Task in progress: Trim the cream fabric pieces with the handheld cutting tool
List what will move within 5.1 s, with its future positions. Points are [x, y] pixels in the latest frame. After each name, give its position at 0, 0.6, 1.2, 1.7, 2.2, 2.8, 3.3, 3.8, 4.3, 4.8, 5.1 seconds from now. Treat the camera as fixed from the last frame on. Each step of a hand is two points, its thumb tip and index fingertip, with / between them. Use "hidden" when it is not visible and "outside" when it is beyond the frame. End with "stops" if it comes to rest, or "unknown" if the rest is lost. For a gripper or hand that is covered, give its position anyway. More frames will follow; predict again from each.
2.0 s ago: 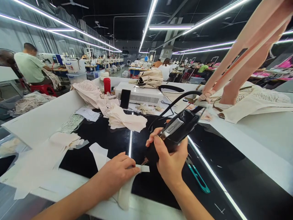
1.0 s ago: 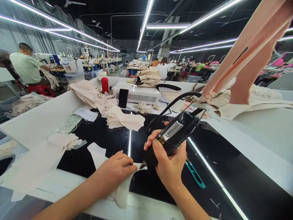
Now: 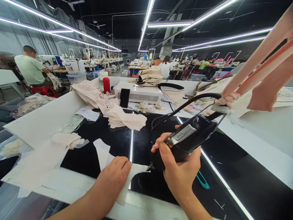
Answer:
black handheld cutting tool: [183, 142] [185, 146] [184, 143] [167, 134] [160, 131] [164, 137] [157, 132] [158, 131] [158, 130] [189, 143] [186, 146]
cream fabric piece: [117, 167] [116, 164] [117, 164] [117, 162] [117, 161] [119, 165] [120, 165] [120, 165] [119, 163] [122, 162] [119, 163]
left hand: [116, 172]/[130, 169] [119, 167]/[129, 169] [142, 200]/[139, 170] [139, 200]/[138, 170] [139, 199]/[138, 172] [133, 195]/[133, 173] [132, 197]/[133, 173] [133, 197]/[133, 174] [127, 181]/[132, 168] [121, 169]/[126, 165] [120, 170]/[124, 165]
right hand: [158, 139]/[170, 137] [158, 144]/[172, 142] [157, 141]/[170, 138] [146, 134]/[158, 133] [141, 131]/[151, 131] [142, 138]/[155, 134] [137, 133]/[149, 131] [139, 133]/[150, 130] [139, 131]/[150, 130] [161, 142]/[174, 132] [159, 144]/[172, 138]

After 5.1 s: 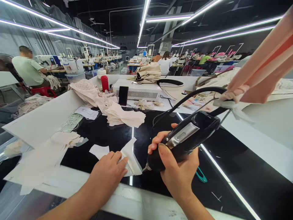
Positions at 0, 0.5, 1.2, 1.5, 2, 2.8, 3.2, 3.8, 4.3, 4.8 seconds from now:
black handheld cutting tool: [183, 141] [179, 142] [180, 143] [182, 142] [178, 136] [169, 131] [175, 137] [176, 138] [176, 139] [173, 132]
cream fabric piece: [119, 160] [116, 163] [115, 163] [115, 163] [116, 163] [116, 163] [116, 171] stops
left hand: [120, 167]/[124, 162] [120, 167]/[119, 168] [135, 175]/[139, 172] [134, 177]/[139, 172] [133, 176]/[140, 173] [134, 177]/[140, 172] [142, 193]/[141, 178] [139, 186]/[139, 180] [132, 180]/[136, 173] [133, 180]/[137, 173]
right hand: [156, 140]/[169, 134] [153, 143]/[168, 133] [152, 143]/[169, 132] [154, 143]/[170, 130] [153, 137]/[165, 125] [147, 132]/[159, 122] [150, 139]/[164, 125] [151, 139]/[164, 127] [151, 140]/[164, 127] [149, 134]/[164, 123]

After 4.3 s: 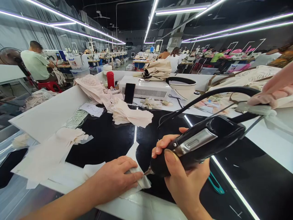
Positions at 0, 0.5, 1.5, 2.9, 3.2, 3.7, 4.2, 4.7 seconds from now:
black handheld cutting tool: [196, 145] [190, 137] [181, 136] [174, 133] [172, 130] [167, 126] [163, 122] [181, 119]
cream fabric piece: [122, 173] [122, 172] [128, 179] [129, 180] [128, 179] [128, 180] [128, 179] [123, 178]
left hand: [137, 183]/[142, 175] [138, 182]/[143, 176] [141, 181]/[140, 177] [127, 177]/[136, 169] [128, 176]/[137, 169] [128, 176]/[137, 169] [130, 177]/[138, 168] [121, 149]/[129, 150]
right hand: [164, 144]/[180, 131] [162, 137]/[179, 125] [155, 136]/[171, 125] [147, 134]/[158, 132] [146, 131]/[157, 129] [144, 128]/[155, 127] [142, 125]/[155, 122] [154, 121]/[168, 118]

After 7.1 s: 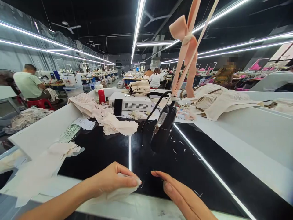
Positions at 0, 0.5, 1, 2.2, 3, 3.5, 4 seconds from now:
cream fabric piece: [120, 191] [123, 191] [124, 191] [124, 192] [126, 202] [137, 178] [115, 147]
teal thread snips: [158, 175] [152, 181] [143, 189] [143, 191] [174, 178] [181, 167] hidden
left hand: [142, 184]/[140, 184] [139, 189]/[140, 191] [138, 189]/[139, 193] [139, 193]/[142, 197] outside [136, 178]/[136, 184] [112, 131]/[110, 136]

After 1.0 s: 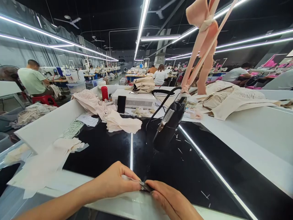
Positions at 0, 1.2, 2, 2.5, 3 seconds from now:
cream fabric piece: [127, 188] [127, 189] [130, 199] [141, 176] [119, 144]
teal thread snips: [149, 188] [149, 190] [180, 178] [189, 167] hidden
left hand: [142, 187]/[143, 191] [144, 192]/[146, 195] outside [141, 177]/[141, 182] [116, 128]/[114, 134]
right hand: [150, 187]/[139, 185] [150, 189]/[140, 186] [176, 177]/[172, 167] unknown

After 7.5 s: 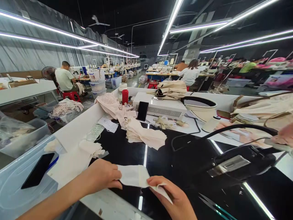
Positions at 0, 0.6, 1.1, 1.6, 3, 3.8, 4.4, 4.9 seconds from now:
black handheld cutting tool: [236, 167] [236, 167] [226, 170] [193, 152] [193, 151] [191, 152] [189, 151] [186, 151]
cream fabric piece: [138, 176] [132, 190] [138, 198] [137, 201] [132, 198] stops
left hand: [122, 182]/[114, 179] [147, 189]/[149, 190] [162, 199]/[165, 199] [164, 205]/[163, 196] [160, 202]/[161, 196] [159, 198]/[161, 195] [159, 197]/[161, 193] [160, 200]/[160, 195]

